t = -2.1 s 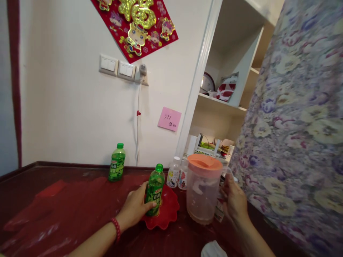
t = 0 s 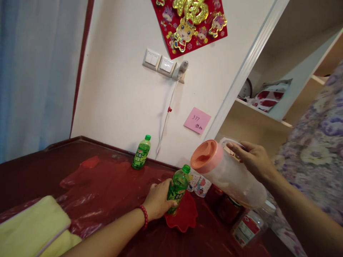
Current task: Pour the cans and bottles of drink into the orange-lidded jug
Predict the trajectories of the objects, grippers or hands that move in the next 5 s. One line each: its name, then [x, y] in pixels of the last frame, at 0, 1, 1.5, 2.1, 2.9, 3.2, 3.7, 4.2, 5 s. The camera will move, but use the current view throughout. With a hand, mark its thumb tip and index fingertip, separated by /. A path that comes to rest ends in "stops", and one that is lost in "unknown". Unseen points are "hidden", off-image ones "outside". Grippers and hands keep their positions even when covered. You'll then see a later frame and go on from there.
right hand: [228, 144]/[240, 157] [223, 141]/[234, 154] [221, 142]/[229, 152] [222, 141]/[229, 151] [219, 141]/[227, 150] [220, 141]/[228, 150] stops

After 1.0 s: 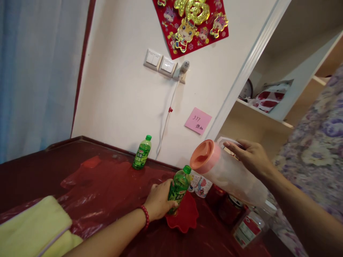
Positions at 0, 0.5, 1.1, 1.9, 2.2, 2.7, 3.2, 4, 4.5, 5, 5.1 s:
right hand: [224, 142]/[235, 155] [222, 143]/[230, 153] [223, 142]/[231, 152] [221, 142]/[228, 151] [222, 141]/[229, 151] [222, 141]/[232, 152] [221, 140]/[230, 151] stops

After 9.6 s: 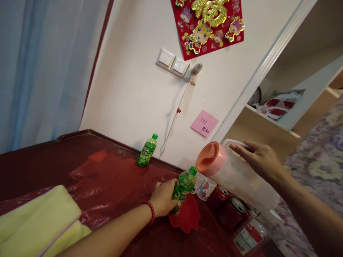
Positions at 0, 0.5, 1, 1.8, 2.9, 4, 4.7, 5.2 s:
green plastic tea bottle: [184, 188] [183, 188] [184, 188] [181, 188] [180, 186] [184, 176] [173, 179] [177, 175]
green bottle cap: hidden hidden hidden hidden hidden outside [185, 238] [205, 207]
clear jug with orange lid: [236, 175] [236, 174] [236, 174] [230, 177] [225, 207] [244, 210] stops
left hand: [179, 204]/[180, 186] [179, 205]/[179, 186] [180, 204]/[179, 186] [178, 202]/[180, 185] [181, 194]/[178, 178] [189, 188]/[183, 170] [177, 192]/[174, 171] [176, 192]/[176, 168]
right hand: [230, 145]/[239, 156] [230, 144]/[240, 156] [230, 144]/[239, 155] [233, 149]/[244, 163] [262, 217]/[247, 222] [285, 231]/[288, 229] outside [207, 217]/[203, 208]

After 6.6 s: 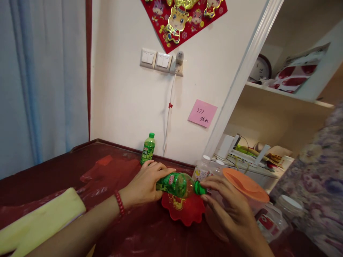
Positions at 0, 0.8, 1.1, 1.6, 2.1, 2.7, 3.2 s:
right hand: [205, 195]/[201, 187] [204, 191]/[202, 185] [203, 191]/[202, 184] [202, 195]/[200, 188] [203, 190]/[204, 195] [199, 191]/[199, 180] [203, 187]/[201, 177]

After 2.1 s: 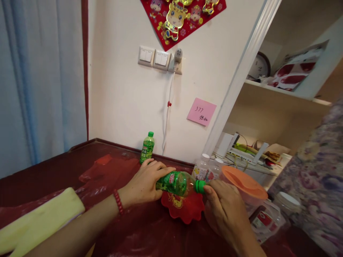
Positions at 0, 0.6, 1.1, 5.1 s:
green plastic tea bottle: [175, 183] [174, 181] [174, 180] [191, 162]
green bottle cap: [200, 186] [200, 185] [197, 182] [196, 147]
green plastic tea bottle: [147, 148] [147, 148] [147, 148] [158, 172]
left hand: [159, 188]/[176, 172] [158, 188]/[175, 171] [160, 185]/[174, 168] [164, 179]/[167, 162]
right hand: [202, 188]/[204, 193] [198, 189]/[198, 178] [202, 185]/[200, 175] unknown

